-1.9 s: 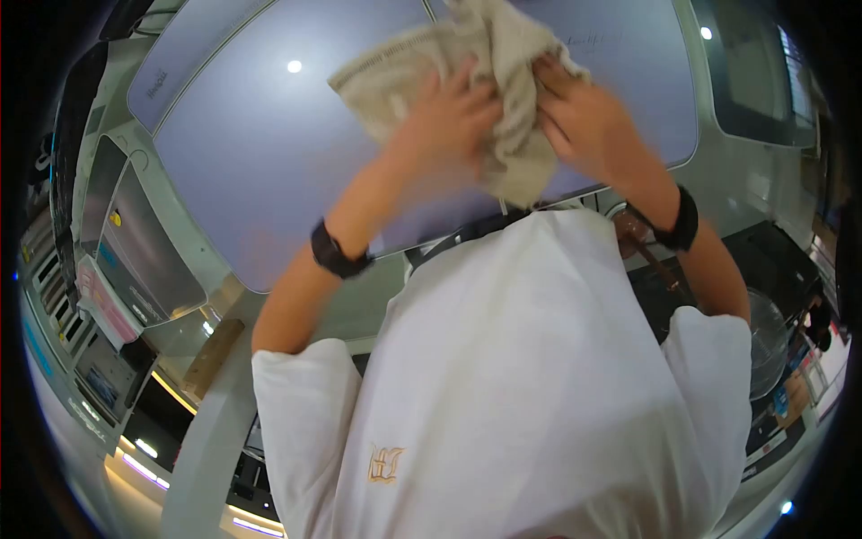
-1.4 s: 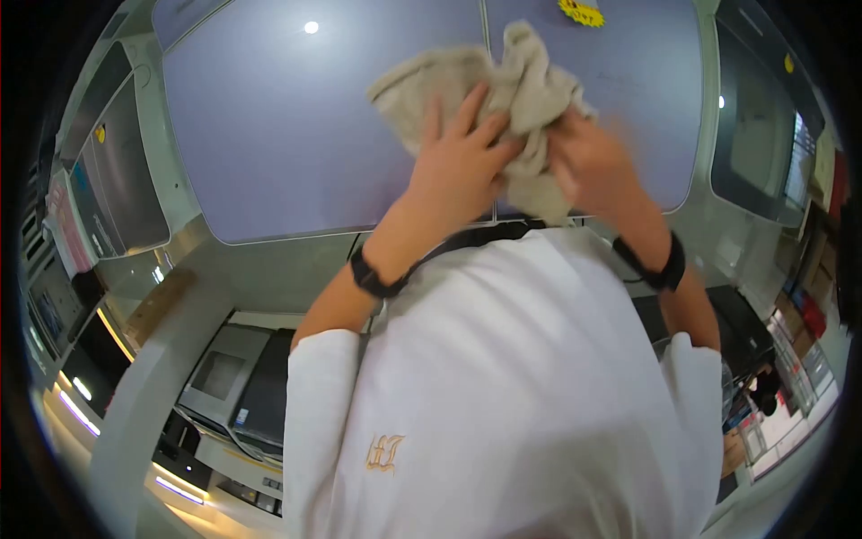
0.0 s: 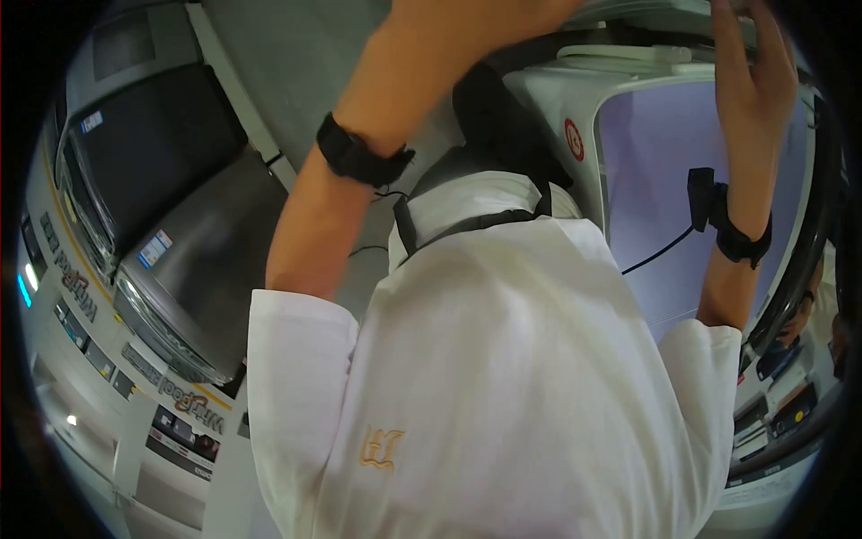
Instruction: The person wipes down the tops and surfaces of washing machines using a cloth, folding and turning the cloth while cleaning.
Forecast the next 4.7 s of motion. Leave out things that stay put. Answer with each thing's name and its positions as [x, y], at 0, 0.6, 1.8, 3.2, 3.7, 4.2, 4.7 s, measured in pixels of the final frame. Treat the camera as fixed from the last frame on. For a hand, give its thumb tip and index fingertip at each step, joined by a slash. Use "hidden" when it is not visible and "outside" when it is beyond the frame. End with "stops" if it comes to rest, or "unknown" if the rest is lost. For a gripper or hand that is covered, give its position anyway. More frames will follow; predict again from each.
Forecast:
beige cleaning cloth: [609, 36] outside hidden hidden hidden hidden hidden

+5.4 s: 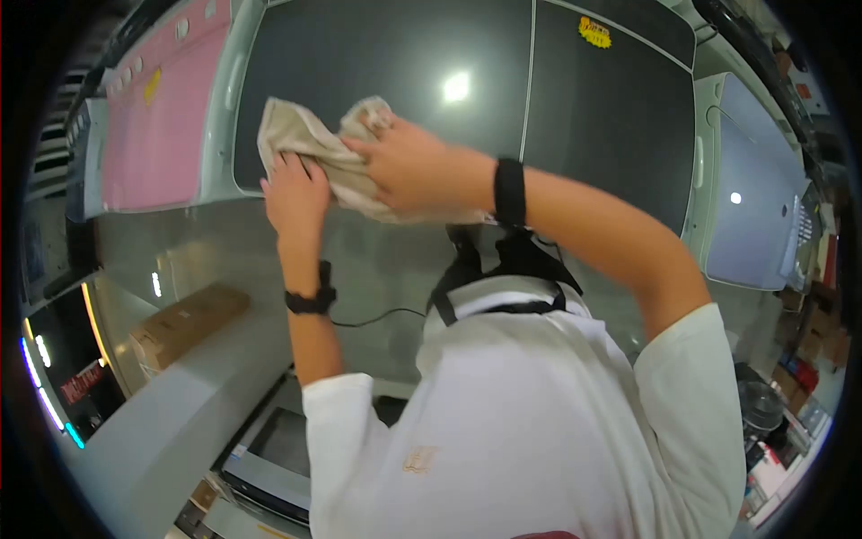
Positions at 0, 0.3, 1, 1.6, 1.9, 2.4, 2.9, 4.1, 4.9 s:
beige cleaning cloth: [343, 162] [329, 168] [536, 197] [568, 189] [605, 189] [734, 260] [731, 258] [740, 265] [752, 276]
left hand: [310, 156]/[287, 145] [292, 154]/[265, 153] [499, 243]/[495, 209] [540, 240]/[574, 199] [582, 241]/[608, 207] [720, 285]/[736, 260] [729, 274]/[740, 259] [725, 296]/[740, 293] [735, 309]/[740, 302]
right hand: [380, 183]/[371, 156] [317, 165]/[310, 143] [606, 224]/[607, 236] [607, 219]/[609, 220] [639, 228]/[642, 217] [741, 279]/[750, 277] [739, 255]/[751, 252] [754, 267]/[759, 259] [762, 280]/[766, 275]

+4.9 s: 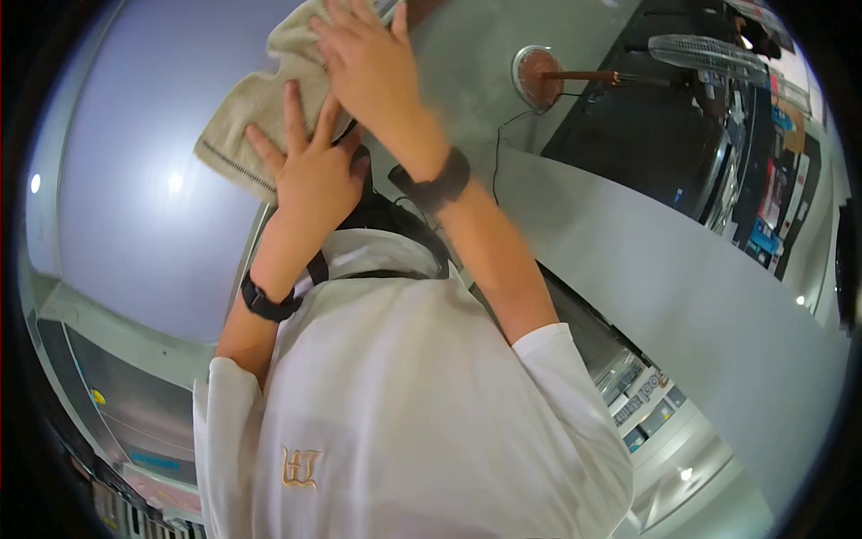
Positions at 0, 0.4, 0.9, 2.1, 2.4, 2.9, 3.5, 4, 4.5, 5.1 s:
beige cleaning cloth: [283, 105] [307, 28] outside outside outside outside outside outside outside outside
left hand: [356, 162]/[357, 128] [400, 72]/[396, 39] [436, 9]/outside outside outside outside outside unknown
right hand: [322, 46]/[313, 26] outside outside unknown

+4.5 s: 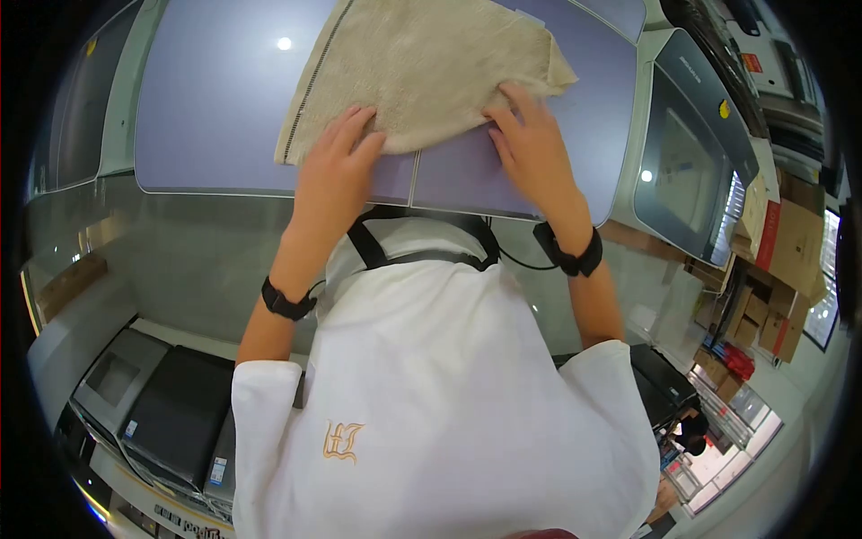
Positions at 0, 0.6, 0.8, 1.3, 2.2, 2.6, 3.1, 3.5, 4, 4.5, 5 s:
beige cleaning cloth: [424, 70] [417, 110] [418, 111] [509, 140] [479, 114] [509, 121] [476, 143] [439, 99] [335, 77] [238, 139] [478, 163]
left hand: [377, 157]/[378, 129] [357, 138]/[361, 104] [354, 144]/[371, 118] [449, 197]/[484, 178] [304, 33]/[307, 13] [466, 115]/[487, 75] [430, 168]/[436, 123] [402, 139]/[409, 97] [287, 89]/[265, 84] [238, 161]/[219, 154] [456, 212]/[458, 185]
right hand: [495, 133]/[489, 110] [463, 170]/[449, 145] [446, 159]/[445, 142] [586, 134]/[592, 112] [622, 185]/[627, 181] [534, 151]/[565, 123] [544, 195]/[539, 158] [461, 157]/[440, 130] [349, 65]/[321, 54] [250, 148]/[232, 139] [497, 223]/[491, 203]

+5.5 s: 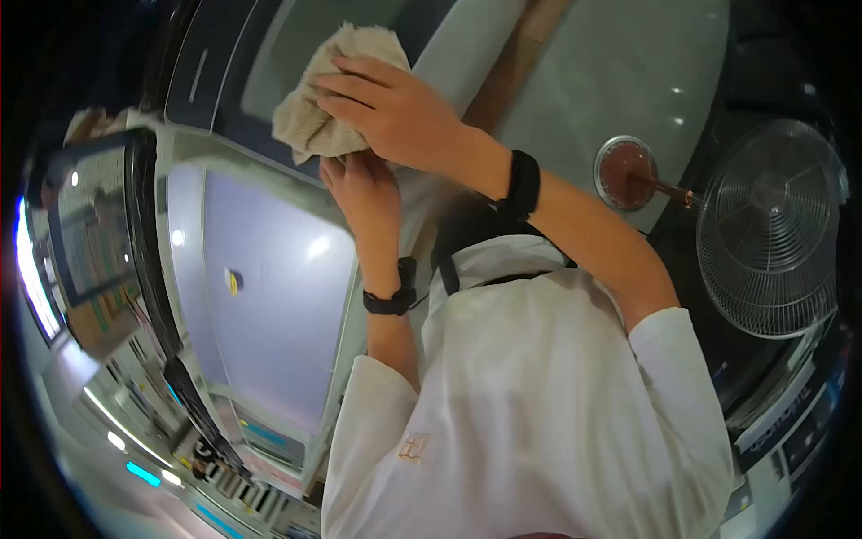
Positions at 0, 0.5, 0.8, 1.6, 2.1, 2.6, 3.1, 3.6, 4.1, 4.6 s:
beige cleaning cloth: [337, 94] [376, 28] outside outside [388, 53] [339, 86] outside outside outside outside
left hand: [366, 156]/[359, 133] [394, 74]/[371, 55] [428, 0]/outside [397, 25]/[359, 20] [390, 91]/[349, 104] [330, 98]/[291, 122] outside outside outside outside
right hand: [353, 123]/[323, 103] outside outside outside [464, 0]/[428, 5] [354, 39]/[337, 46] outside outside outside outside

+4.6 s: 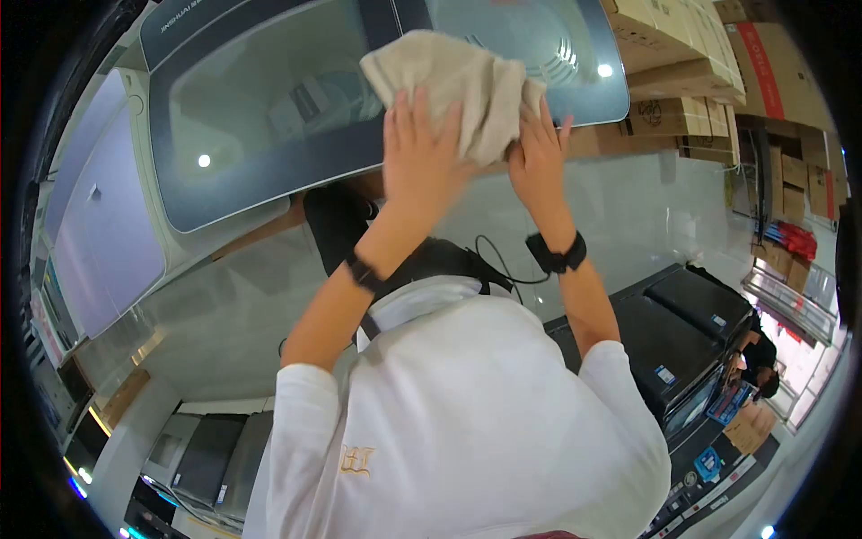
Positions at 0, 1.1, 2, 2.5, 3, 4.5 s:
beige cleaning cloth: [458, 94] [295, 165] [285, 141] [282, 136] [302, 128] [507, 92]
left hand: [471, 165]/[461, 102] [309, 186]/[272, 156] [260, 164]/[217, 157] [262, 163]/[219, 154] [262, 164]/[219, 156] [491, 143]/[490, 100]
right hand: [521, 139]/[513, 109] [371, 184]/[348, 167] [341, 112]/[324, 75] [347, 84]/[351, 59] [474, 64]/[485, 65] [520, 120]/[536, 93]

